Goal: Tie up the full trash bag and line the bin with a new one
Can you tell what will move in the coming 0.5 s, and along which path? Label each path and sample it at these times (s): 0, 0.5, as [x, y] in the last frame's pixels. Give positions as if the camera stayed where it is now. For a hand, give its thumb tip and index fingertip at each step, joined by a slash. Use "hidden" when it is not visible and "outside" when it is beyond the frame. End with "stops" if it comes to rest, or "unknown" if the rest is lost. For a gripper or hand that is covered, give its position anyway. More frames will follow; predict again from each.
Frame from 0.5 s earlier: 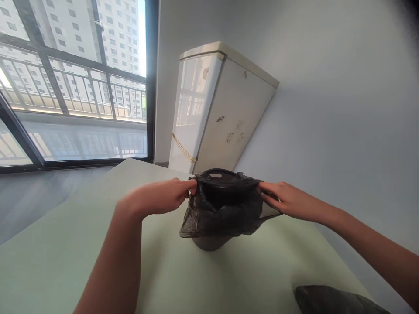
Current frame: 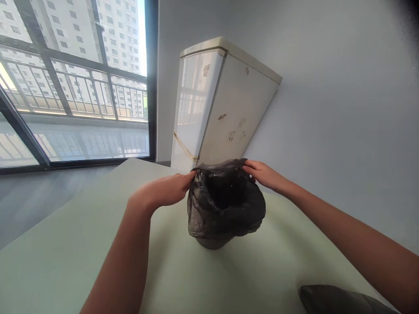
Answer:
left hand: [190, 188]/[199, 183] [180, 199]/[189, 197]
right hand: [241, 168]/[238, 172] [231, 166]/[230, 179]

